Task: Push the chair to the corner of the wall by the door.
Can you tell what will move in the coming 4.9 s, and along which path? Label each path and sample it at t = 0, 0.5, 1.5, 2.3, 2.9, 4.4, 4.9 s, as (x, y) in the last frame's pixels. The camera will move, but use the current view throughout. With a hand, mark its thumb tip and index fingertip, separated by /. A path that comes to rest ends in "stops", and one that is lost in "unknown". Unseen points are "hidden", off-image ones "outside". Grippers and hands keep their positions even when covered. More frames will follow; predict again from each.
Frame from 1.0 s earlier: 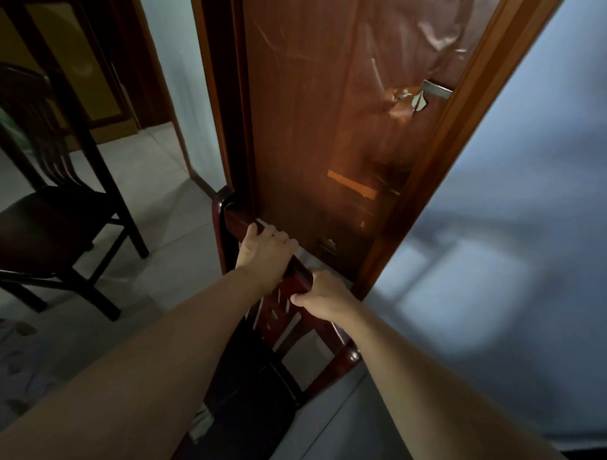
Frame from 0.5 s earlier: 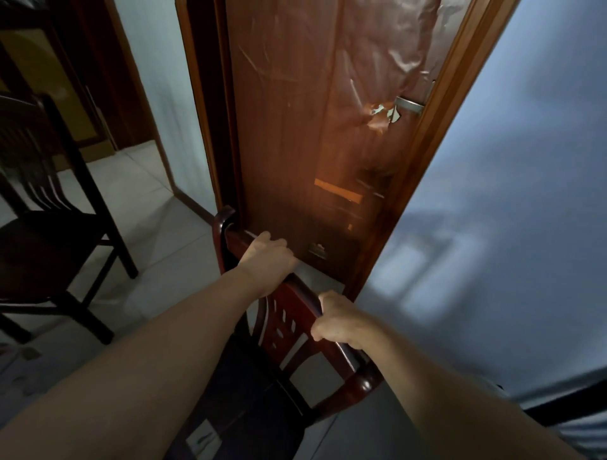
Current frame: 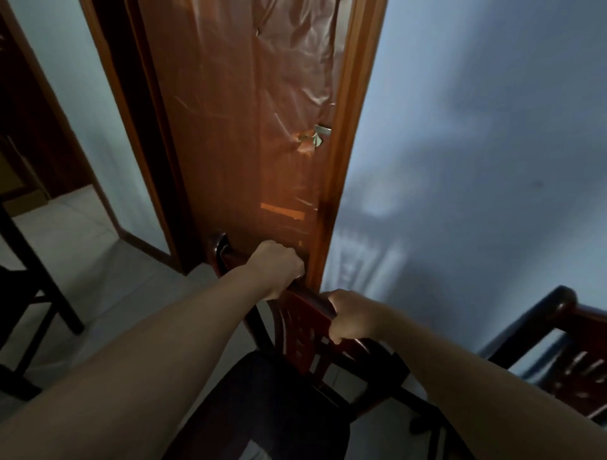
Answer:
dark wooden chair with a seat sticker: (294, 370) (411, 340) (404, 301) (403, 310) (418, 338) hidden hidden
left hand: (278, 269)/(289, 277) (400, 267)/(406, 267) (409, 234)/(416, 229) (398, 257)/(412, 240) (357, 278)/(362, 247) outside outside
right hand: (334, 340)/(317, 313) (465, 311)/(439, 293) (461, 259)/(461, 251) (440, 277)/(450, 256) (395, 285)/(396, 254) (3, 218)/outside outside

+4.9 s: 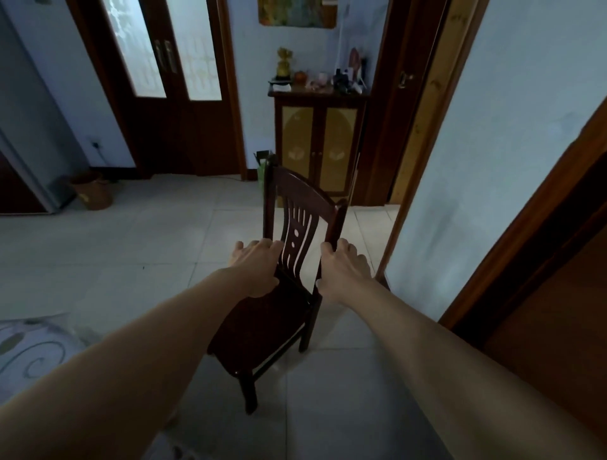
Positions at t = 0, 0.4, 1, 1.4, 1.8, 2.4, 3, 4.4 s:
dark wooden chair: (283, 283) (283, 283) (285, 279) (286, 286) (286, 287) (339, 264) (387, 271) (396, 275)
left hand: (278, 277)/(282, 242) (262, 214)/(266, 189) (293, 191)/(304, 171) (299, 186)/(301, 183) (295, 188)/(300, 183) (348, 167)/(352, 166) (424, 171)/(428, 174) (429, 189)/(452, 178)
right hand: (320, 281)/(326, 249) (297, 223)/(304, 200) (309, 201)/(314, 185) (305, 199)/(310, 196) (308, 204)/(308, 200) (354, 187)/(354, 183) (435, 194)/(435, 190) (433, 205)/(462, 199)

